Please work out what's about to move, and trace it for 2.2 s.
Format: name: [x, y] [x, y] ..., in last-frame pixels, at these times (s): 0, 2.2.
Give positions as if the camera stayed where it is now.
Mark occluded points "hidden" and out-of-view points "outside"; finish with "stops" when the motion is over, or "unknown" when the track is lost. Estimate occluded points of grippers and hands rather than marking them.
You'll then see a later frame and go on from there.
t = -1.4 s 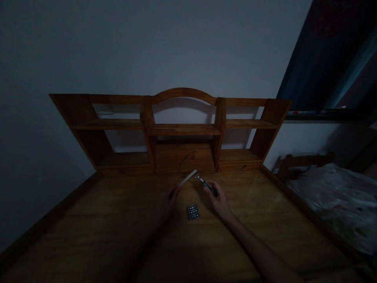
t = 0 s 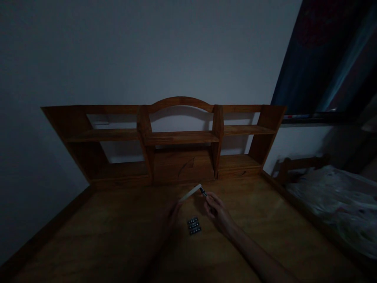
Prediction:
slim white cleaning brush: [189, 194] [181, 189]

